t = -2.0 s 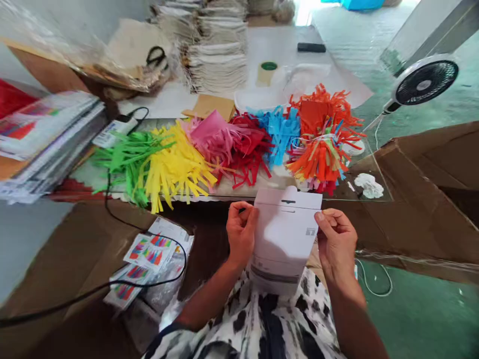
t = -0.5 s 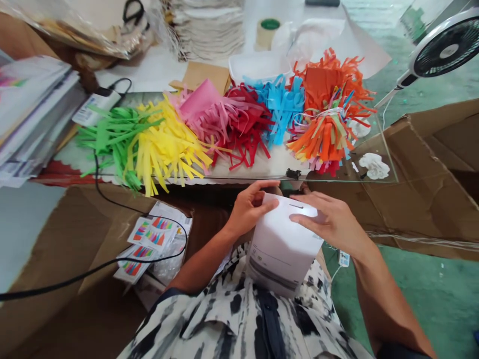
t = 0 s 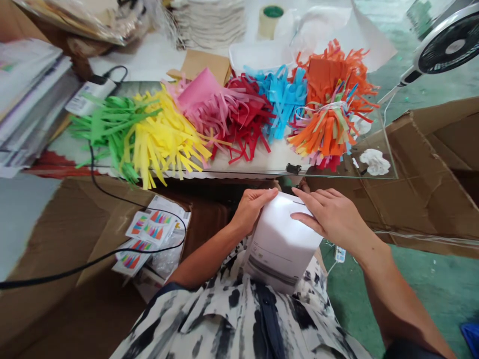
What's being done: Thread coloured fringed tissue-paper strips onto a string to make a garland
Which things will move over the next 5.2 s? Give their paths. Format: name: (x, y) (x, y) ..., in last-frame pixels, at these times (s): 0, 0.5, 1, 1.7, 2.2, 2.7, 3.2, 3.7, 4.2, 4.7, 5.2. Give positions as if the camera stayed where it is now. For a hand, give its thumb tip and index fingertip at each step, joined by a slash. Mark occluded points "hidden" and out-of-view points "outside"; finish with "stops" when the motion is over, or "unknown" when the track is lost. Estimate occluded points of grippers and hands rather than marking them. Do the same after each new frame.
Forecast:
left hand: (279, 189)/(276, 206) (284, 188)/(290, 209) (284, 190)/(283, 218) (293, 231)/(288, 219) (291, 231)/(288, 217) (292, 232)/(291, 228) (290, 235)/(288, 230) (293, 236)/(292, 233) (289, 232)/(291, 229) (297, 231)/(295, 218) (288, 196)/(285, 201)
right hand: (292, 214)/(293, 190) (296, 212)/(292, 189) (298, 213)/(291, 189) (294, 217)/(287, 191) (296, 216)/(288, 190) (301, 215)/(295, 189) (298, 217)/(292, 189) (302, 217)/(292, 195) (302, 217)/(290, 194) (305, 215)/(304, 217) (311, 213)/(310, 217)

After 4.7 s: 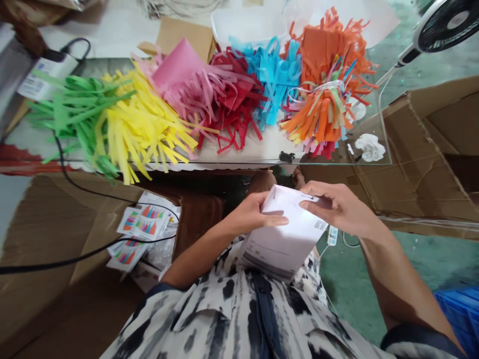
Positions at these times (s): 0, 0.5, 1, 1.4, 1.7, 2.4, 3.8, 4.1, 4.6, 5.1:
white printed garland packaging envelope: (283, 230) (282, 229) (283, 229) (283, 226) (286, 230) (287, 229) (282, 226) (276, 220) (275, 222) (267, 226)
left hand: (291, 221)/(289, 208) (281, 186)/(278, 191) (274, 186)/(275, 189) (277, 178)/(275, 188) (280, 189)/(288, 188) (285, 204)/(276, 196) (300, 220)/(298, 208) (296, 205)/(298, 191) (290, 207)/(307, 200) (293, 206)/(287, 198)
right hand: (298, 205)/(298, 206) (305, 202)/(304, 207) (303, 203)/(301, 204) (306, 198)/(304, 195) (302, 200)/(298, 201) (316, 212)/(314, 212) (309, 223)/(314, 218) (306, 211)/(305, 205) (301, 206)/(299, 205) (302, 206)/(298, 204)

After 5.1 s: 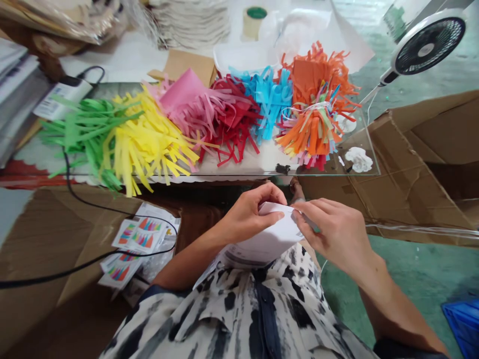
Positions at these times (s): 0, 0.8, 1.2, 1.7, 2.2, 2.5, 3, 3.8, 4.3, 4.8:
white printed garland packaging envelope: (266, 236) (267, 237) (262, 228) (262, 229) (249, 141) (262, 140) (247, 66) stops
glossy brown adhesive backing sheet: (189, 66) (189, 66) (189, 66) (189, 66) (189, 66) (187, 72) outside (298, 39) (283, 99) (281, 103)
left hand: (288, 216)/(283, 208) (287, 222)/(286, 213) (280, 197)/(278, 195) (238, 147)/(257, 159) (154, 32)/(167, 56) (152, 67)/(138, 67) outside outside outside outside
right hand: (298, 216)/(294, 213) (293, 220)/(287, 216) (294, 206)/(288, 201) (290, 172)/(289, 167) (257, 55)/(265, 68) (273, 70)/(282, 62) (233, 27)/outside (340, 45)/(326, 48) (380, 20)/(341, 55) (357, 74)/(334, 95)

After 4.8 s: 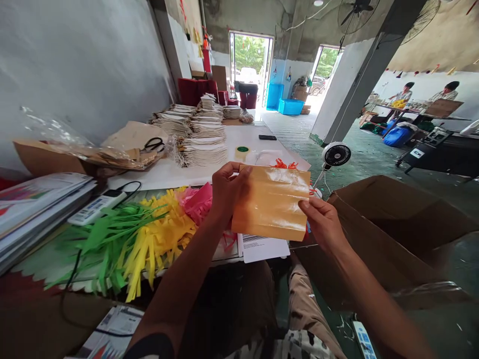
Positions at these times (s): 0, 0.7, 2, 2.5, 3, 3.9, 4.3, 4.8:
glossy brown adhesive backing sheet: (271, 202) (291, 197) (278, 250) (270, 260) (267, 263) (262, 271) (257, 273) (253, 264)
left hand: (254, 165)/(248, 172) (273, 189)/(272, 193) (289, 223)/(291, 226) (283, 228)/(266, 239) (278, 228)/(262, 238) (275, 240)/(275, 243) (272, 242)/(268, 246) (259, 224)/(255, 231)
right hand: (304, 201)/(298, 205) (346, 192)/(319, 200) (298, 225)/(290, 220) (295, 234)/(285, 230) (289, 231)/(284, 222) (284, 237)/(282, 239) (281, 240)/(279, 240) (272, 229)/(266, 230)

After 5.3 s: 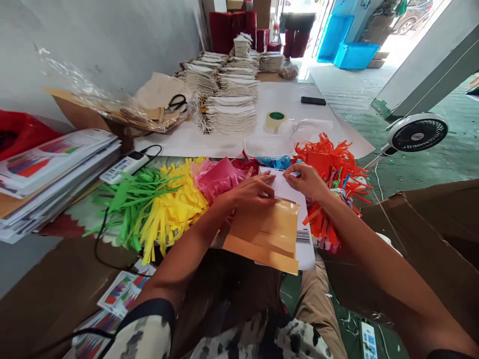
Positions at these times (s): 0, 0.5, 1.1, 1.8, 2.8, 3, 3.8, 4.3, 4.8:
white printed garland packaging envelope: (292, 204) (292, 204) (292, 204) (292, 204) (292, 204) (292, 204) (307, 249) (452, 331) (333, 304)
glossy brown adhesive backing sheet: (263, 234) (266, 233) (266, 232) (250, 222) (253, 242) (240, 227) (215, 203) stops
left hand: (271, 201)/(272, 203) (271, 201)/(271, 203) (272, 202)/(271, 204) (262, 194)/(258, 198) (267, 212)/(261, 216) (250, 198)/(251, 197) (243, 192)/(258, 156) (359, 298)/(329, 267) (305, 268)/(300, 250)
right hand: (285, 174)/(284, 175) (281, 173)/(280, 175) (282, 174)/(284, 154) (290, 192)/(283, 191) (306, 223)/(307, 210) (309, 234)/(308, 214) (343, 288)/(342, 270) (436, 324)/(437, 297) (358, 312)/(339, 280)

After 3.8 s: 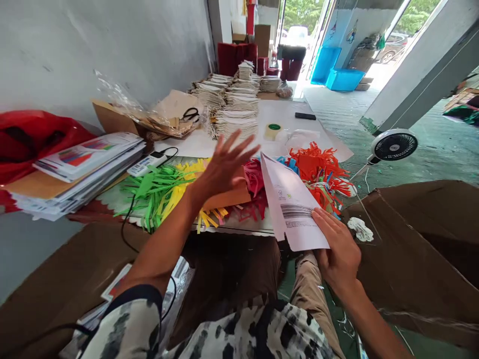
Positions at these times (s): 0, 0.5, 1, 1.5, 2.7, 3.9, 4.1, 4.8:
white printed garland packaging envelope: (292, 204) (347, 217) (298, 235) (300, 276) (299, 322) (308, 331) (307, 319) (291, 245)
left hand: (248, 178)/(260, 150) (320, 223)/(307, 217) (292, 221)/(290, 216) (301, 241)/(301, 221) (317, 272)/(319, 271) (322, 285)/(333, 273) (311, 266)/(321, 248) (312, 282)/(298, 212)
right hand: (319, 239)/(314, 217) (367, 241)/(371, 229) (328, 251)/(318, 237) (339, 257)/(336, 244) (343, 283)/(330, 278) (336, 290)/(330, 291) (343, 280)/(332, 279) (344, 234)/(341, 239)

